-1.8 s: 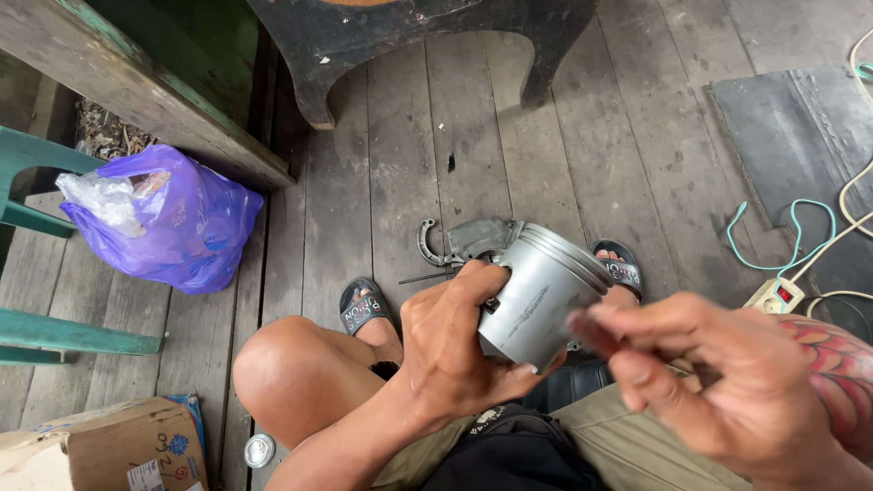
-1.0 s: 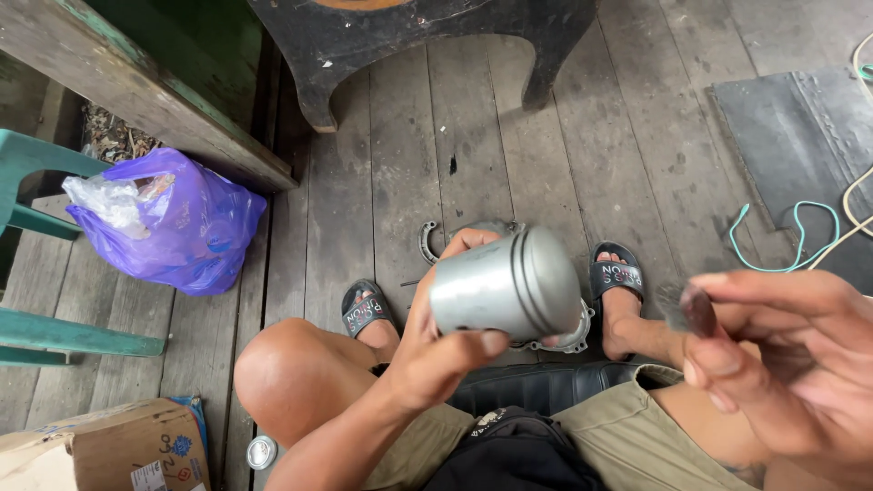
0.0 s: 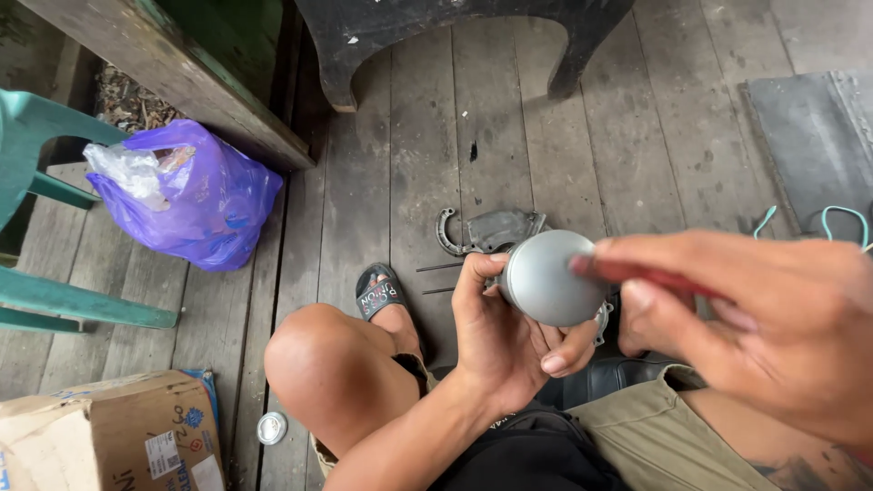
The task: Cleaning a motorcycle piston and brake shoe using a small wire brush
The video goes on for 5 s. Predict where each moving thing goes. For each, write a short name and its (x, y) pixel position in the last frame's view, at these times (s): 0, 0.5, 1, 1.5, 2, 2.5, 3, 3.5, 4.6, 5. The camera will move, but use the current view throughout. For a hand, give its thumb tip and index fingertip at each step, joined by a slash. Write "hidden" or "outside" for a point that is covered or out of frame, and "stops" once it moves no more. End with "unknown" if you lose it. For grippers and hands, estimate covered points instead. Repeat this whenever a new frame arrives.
silver metal piston: (551, 278) (543, 303) (544, 312) (548, 311) (544, 311) (545, 307) (549, 314) (550, 312) (572, 336) (573, 339)
small red-handled wire brush: (648, 277) (664, 319) (699, 317) (621, 394) (635, 352) (600, 387) (637, 350) (620, 367) (686, 303) (689, 311)
left hand: (506, 258)/(575, 273) (489, 280)/(563, 259) (482, 296)/(554, 258) (484, 292)/(564, 261) (491, 286)/(570, 264) (488, 279)/(565, 261) (495, 285)/(573, 267) (496, 285)/(575, 265) (518, 304)/(603, 294) (521, 305)/(608, 299)
right hand: (636, 295)/(605, 252) (635, 334)/(616, 284) (674, 333)/(679, 277) (623, 400)/(599, 374) (632, 354)/(608, 319) (623, 398)/(582, 366) (638, 354)/(619, 318) (618, 373)/(598, 341) (619, 357)/(663, 225) (628, 375)/(656, 239)

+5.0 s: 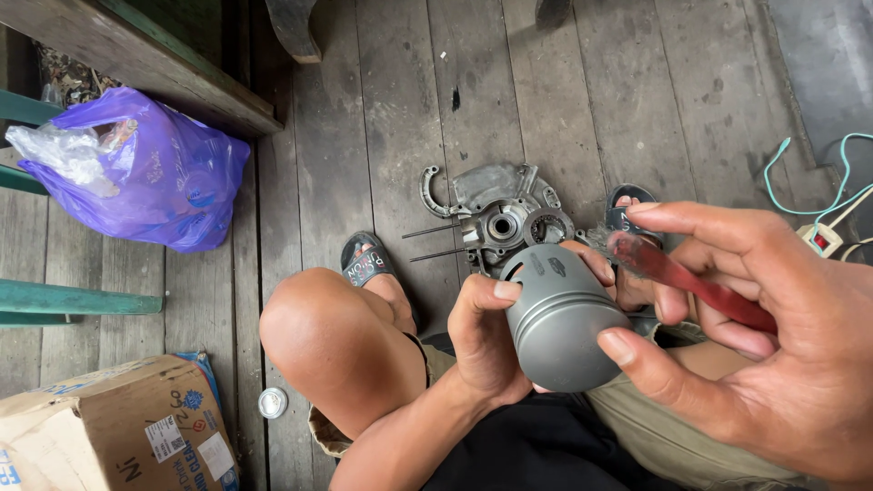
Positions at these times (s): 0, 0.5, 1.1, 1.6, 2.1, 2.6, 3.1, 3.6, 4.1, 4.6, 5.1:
silver metal piston: (565, 318) (561, 319) (558, 304) (556, 304) (557, 301) (540, 283) (545, 287) (554, 302) stops
small red-handled wire brush: (689, 280) (720, 278) (772, 287) (700, 314) (644, 323) (587, 357) (601, 371) (687, 290) (634, 330) (649, 311) (652, 335)
left hand: (506, 286)/(600, 272) (502, 286)/(600, 276) (495, 270)/(591, 260) (492, 273)/(586, 257) (496, 269)/(587, 254) (480, 263)/(566, 233) (485, 272)/(565, 240) (491, 277)/(575, 248) (493, 268)/(570, 245) (488, 269)/(570, 246) (491, 289)/(562, 243)
right hand: (625, 353)/(650, 203) (636, 352)/(689, 198) (736, 323)/(741, 226) (677, 336)/(691, 274) (637, 321)/(630, 295) (605, 357)/(578, 338) (604, 378)/(579, 350) (656, 289)/(644, 249) (621, 328)/(606, 296) (632, 312)/(622, 285) (635, 339)/(625, 300)

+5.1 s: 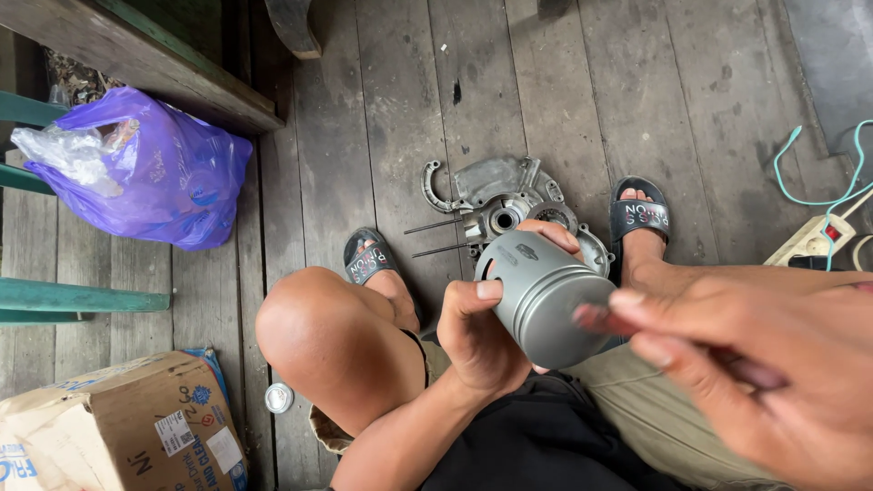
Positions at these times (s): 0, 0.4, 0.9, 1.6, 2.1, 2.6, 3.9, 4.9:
silver metal piston: (548, 299) (541, 290) (549, 286) (519, 289) (555, 292) (487, 269) (557, 293) (590, 352)
small red-handled wire brush: (655, 337) (662, 324) (709, 293) (691, 303) (677, 293) (655, 295) (649, 252) (647, 278)
left hand: (488, 290)/(562, 242) (506, 307)/(539, 223) (562, 327)/(504, 249) (558, 311)/(492, 317) (592, 338)/(549, 319) (511, 301)/(439, 257) (586, 314)/(533, 263) (572, 382)/(550, 341)
right hand: (638, 341)/(626, 302) (654, 331)/(632, 295) (662, 297)/(655, 258) (647, 304)/(646, 268) (645, 289)/(643, 254) (624, 296)/(621, 257) (621, 262)/(607, 221) (636, 286)/(611, 254)

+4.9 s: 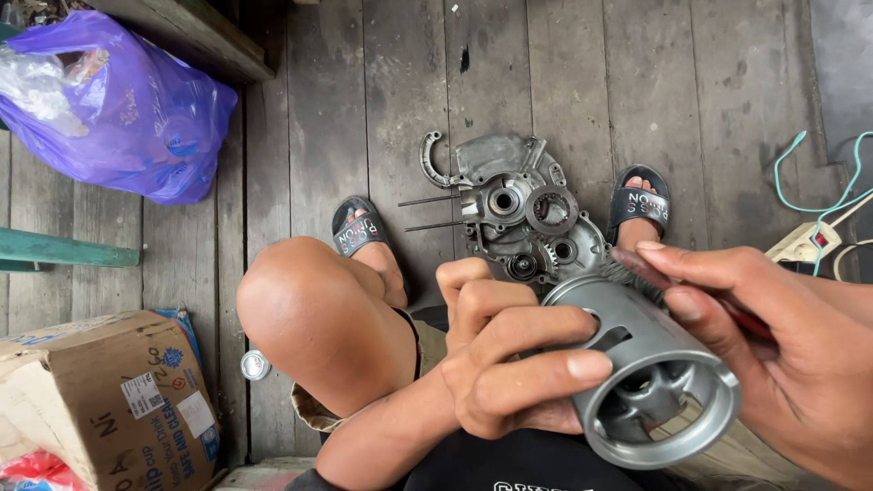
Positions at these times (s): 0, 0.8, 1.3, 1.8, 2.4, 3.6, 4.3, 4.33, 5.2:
silver metal piston: (638, 371) (607, 294) (618, 301) (605, 320) (630, 328) (580, 261) (544, 236) (543, 235) (566, 268)
small red-handled wire brush: (689, 292) (732, 269) (775, 283) (729, 309) (724, 299) (719, 293) (720, 291) (720, 291) (662, 333)
left hand: (613, 400)/(595, 356) (618, 355)/(545, 243) (629, 345)/(568, 249) (626, 375)/(562, 306) (586, 383)/(594, 355) (568, 304)/(542, 193) (517, 264)/(531, 200) (517, 264)/(530, 203) (511, 270)/(573, 218)
right hand: (675, 299)/(651, 263) (697, 276)/(686, 222) (777, 298)/(770, 224) (702, 326)/(695, 271) (695, 308)/(696, 251) (682, 304)/(689, 247) (683, 300)/(689, 240) (683, 300)/(689, 240) (637, 345)/(645, 301)

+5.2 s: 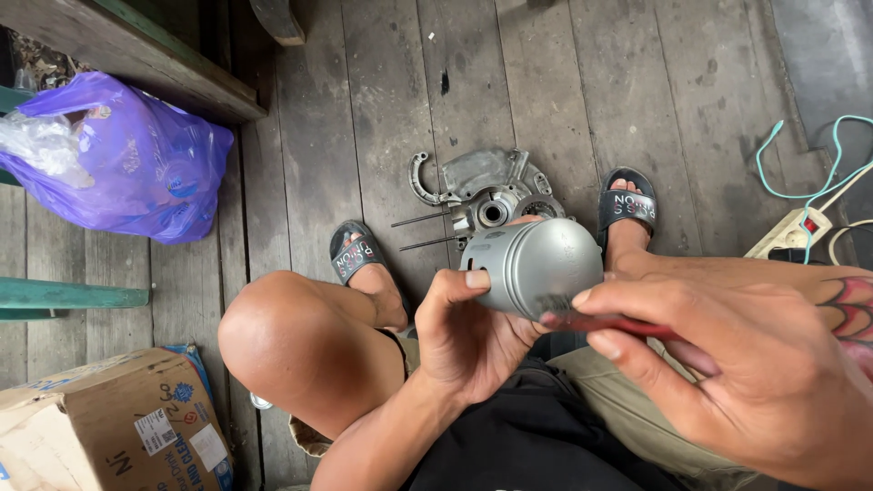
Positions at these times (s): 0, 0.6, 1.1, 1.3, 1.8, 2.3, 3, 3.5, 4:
silver metal piston: (533, 270) (524, 266) (538, 288) (534, 276) (526, 266) (505, 252) (498, 251) (510, 250) (509, 261)
small red-handled wire brush: (617, 325) (606, 322) (669, 259) (662, 278) (627, 337) (619, 346) (610, 338) (600, 355) (615, 332)
left hand: (481, 277)/(537, 223) (482, 296)/(514, 215) (506, 326)/(530, 232) (504, 315)/(518, 227) (492, 303)/(516, 222) (458, 278)/(519, 222) (456, 280)/(514, 214) (491, 292)/(491, 212) (472, 304)/(489, 218)
right hand: (598, 338)/(597, 295) (586, 334)/(581, 294) (633, 265)/(632, 210) (659, 300)/(676, 236) (614, 357)/(618, 306) (603, 360)/(598, 315) (587, 359)/(591, 310) (585, 361)/(587, 324) (593, 356)/(594, 303)

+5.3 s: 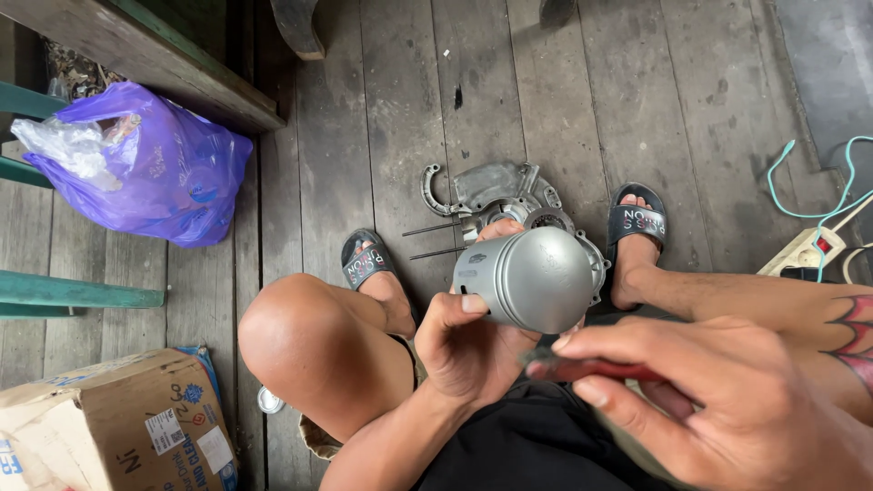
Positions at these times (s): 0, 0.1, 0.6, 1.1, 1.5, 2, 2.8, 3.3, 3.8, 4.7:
silver metal piston: (525, 280) (524, 280) (531, 297) (513, 285) (519, 291) (536, 261) (538, 269) (535, 260) (532, 256) (523, 250)
small red-handled wire brush: (603, 370) (642, 347) (655, 326) (658, 333) (652, 332) (641, 309) (646, 302) (609, 333) (607, 327) (624, 292)
left hand: (479, 307)/(519, 230) (473, 304)/(514, 227) (524, 347)/(512, 246) (530, 331)/(470, 256) (536, 336)/(460, 267) (486, 270)/(541, 232) (509, 297)/(504, 251) (516, 283)/(511, 246) (516, 277)/(511, 237) (504, 271)/(495, 239)
right hand: (591, 393)/(575, 351) (609, 361)/(605, 308) (623, 334)/(630, 293) (626, 341)/(633, 290) (622, 335)/(644, 296) (617, 317)/(632, 277) (629, 307)/(624, 273) (602, 342)/(587, 305) (595, 334)/(584, 303) (612, 296)/(607, 273)

